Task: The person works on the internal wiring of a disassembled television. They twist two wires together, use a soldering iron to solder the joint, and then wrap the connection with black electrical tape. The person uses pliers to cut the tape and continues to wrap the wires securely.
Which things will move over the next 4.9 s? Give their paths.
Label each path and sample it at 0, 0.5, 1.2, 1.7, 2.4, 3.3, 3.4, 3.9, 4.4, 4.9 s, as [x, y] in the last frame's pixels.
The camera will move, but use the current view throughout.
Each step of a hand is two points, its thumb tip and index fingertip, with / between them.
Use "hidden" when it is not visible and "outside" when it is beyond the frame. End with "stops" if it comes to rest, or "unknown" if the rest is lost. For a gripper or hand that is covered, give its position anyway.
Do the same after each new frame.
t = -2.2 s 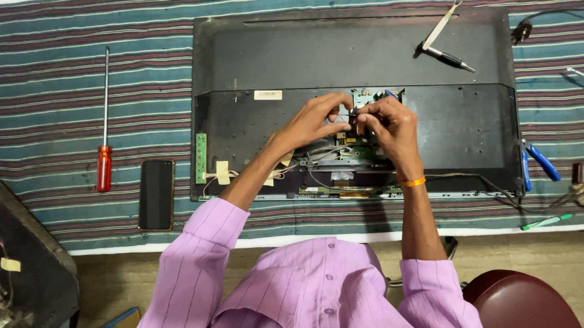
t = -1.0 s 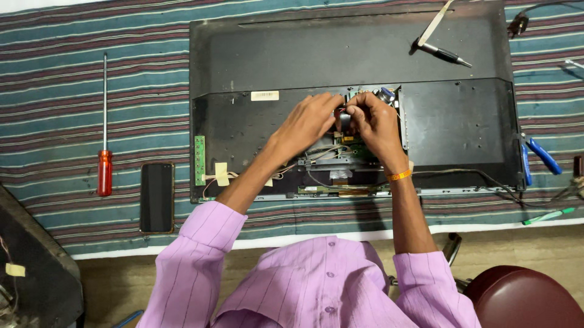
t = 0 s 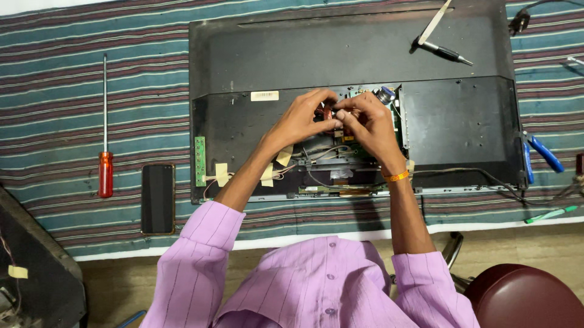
roll of black electrical tape: [327, 114] [330, 113] [329, 121] [326, 121] [330, 121] [328, 126] [329, 127] [327, 93] [335, 89] [332, 108]
left hand: [339, 123]/[337, 101] [335, 115]/[335, 101] [332, 108]/[331, 106] [330, 107]/[326, 105] [327, 108]/[324, 102] [315, 127]/[335, 110] [315, 123]/[332, 107] [325, 98]/[329, 94] [331, 95]/[329, 91] [327, 104]/[334, 92]

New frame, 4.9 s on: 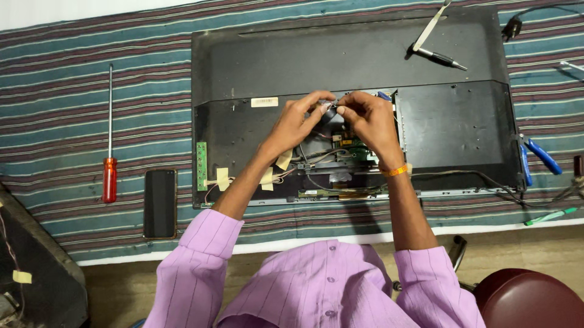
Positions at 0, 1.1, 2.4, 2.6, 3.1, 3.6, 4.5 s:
roll of black electrical tape: [330, 113] [324, 96] [329, 110] [327, 108] [332, 123] [329, 100] [335, 92]
thin red and black wires: [334, 105] [334, 111] [330, 100] [331, 98] [335, 104] [336, 113] [347, 99]
left hand: [325, 109]/[332, 97] [324, 91]/[327, 106] [332, 123]/[330, 102] [325, 112]/[329, 97] [324, 120]/[334, 107] [325, 98]/[325, 97] [321, 90]/[321, 78]
right hand: [339, 108]/[341, 105] [338, 112]/[339, 109] [334, 100]/[337, 96] [336, 98]/[338, 94] [338, 105]/[339, 107] [339, 114]/[338, 111] [348, 101]/[352, 97]

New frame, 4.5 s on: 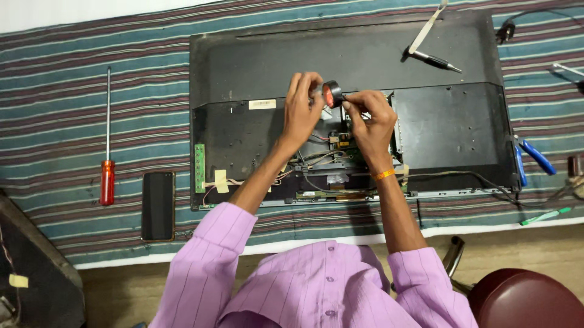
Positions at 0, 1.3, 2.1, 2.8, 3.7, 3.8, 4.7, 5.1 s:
roll of black electrical tape: [332, 94] [338, 103] [322, 94] [331, 109] [332, 101] [327, 98] [328, 87] [331, 88]
thin red and black wires: [344, 101] hidden [345, 97] [342, 93] [322, 110] [322, 114] [349, 91] [354, 91]
left hand: [318, 92]/[318, 81] [327, 109]/[322, 111] [319, 98]/[324, 109] [324, 108]/[322, 106] [316, 102]/[318, 109] [314, 100]/[317, 109] [316, 100]/[321, 110] [322, 109]/[326, 112]
right hand: [346, 103]/[349, 99] [359, 95]/[347, 86] [324, 115]/[321, 96] [332, 114]/[332, 113] [338, 115]/[337, 109] [331, 125]/[332, 117] [333, 101]/[334, 93] [338, 96]/[337, 86]

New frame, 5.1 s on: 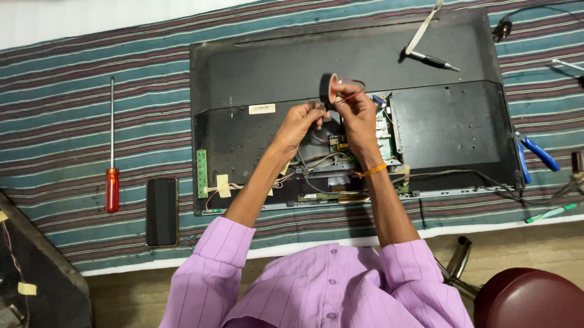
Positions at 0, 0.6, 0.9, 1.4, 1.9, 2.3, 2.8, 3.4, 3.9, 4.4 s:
roll of black electrical tape: [328, 90] [336, 118] [333, 123] [338, 121] [338, 126] [341, 126] [325, 114] [317, 98] [327, 121] [333, 119]
thin red and black wires: [351, 93] [346, 98] [345, 102] [337, 93] [320, 87] [320, 87] [313, 122] [315, 116] [322, 111] [338, 101]
left hand: [321, 111]/[325, 114] [320, 103]/[317, 106] [318, 106]/[317, 110] [327, 113]/[326, 107] [323, 108]/[325, 109] [325, 110]/[323, 109] [311, 110]/[317, 112] [309, 113]/[318, 118] [317, 111]/[315, 112] [319, 113]/[320, 115]
right hand: [336, 98]/[334, 88] [327, 116]/[326, 108] [331, 117]/[330, 111] [324, 123]/[333, 109] [327, 129]/[332, 113] [330, 127]/[336, 119] [332, 128]/[327, 114] [323, 116]/[328, 92] [333, 115]/[335, 108] [332, 129]/[344, 116]

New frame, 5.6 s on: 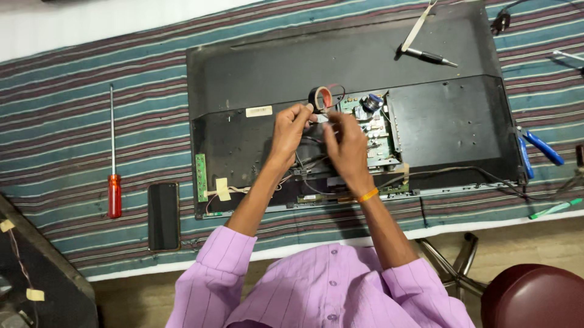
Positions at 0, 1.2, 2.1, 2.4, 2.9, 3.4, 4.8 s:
roll of black electrical tape: [319, 99] [314, 96] [322, 127] [324, 100] [319, 108] [318, 115] [308, 116]
thin red and black wires: [336, 91] [323, 113] [326, 109] [313, 111] [333, 111] hidden [312, 93]
left hand: [310, 107]/[314, 120] [310, 114]/[311, 117] [312, 110]/[308, 116] [312, 115]/[313, 112] [307, 112]/[314, 121] [300, 113]/[302, 120] [294, 114]/[293, 112]
right hand: [319, 126]/[324, 115] [330, 102]/[325, 95] [327, 125]/[323, 135] [331, 108]/[322, 97] [334, 111]/[331, 113] [315, 132]/[315, 102] [531, 146]/[553, 131]

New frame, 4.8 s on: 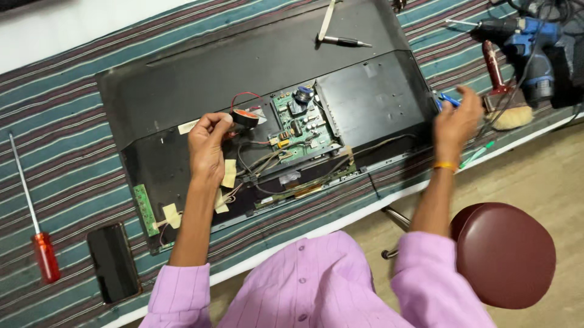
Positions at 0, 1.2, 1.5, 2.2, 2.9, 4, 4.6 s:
roll of black electrical tape: [245, 118] [269, 129] [271, 135] [275, 142] [271, 134] [261, 140] [279, 155]
blue-handled cutting pliers: [445, 101] [300, 129] [293, 121] [296, 129] [457, 76] [442, 82] [442, 82]
thin red and black wires: [243, 95] [274, 113] [274, 115] [279, 121] [272, 109] [252, 100] [232, 100]
left hand: [229, 119]/[228, 118] [260, 120]/[257, 121] [261, 123]/[260, 123] [265, 126]/[264, 125] [257, 123]/[257, 125] [245, 120]/[249, 119] [229, 120]/[233, 116]
right hand: [446, 103]/[459, 87] [313, 139]/[306, 111] [307, 131]/[300, 101] [303, 136]/[304, 113] [461, 59]/[465, 65] [248, 150]/[255, 123] [266, 164]/[273, 138]

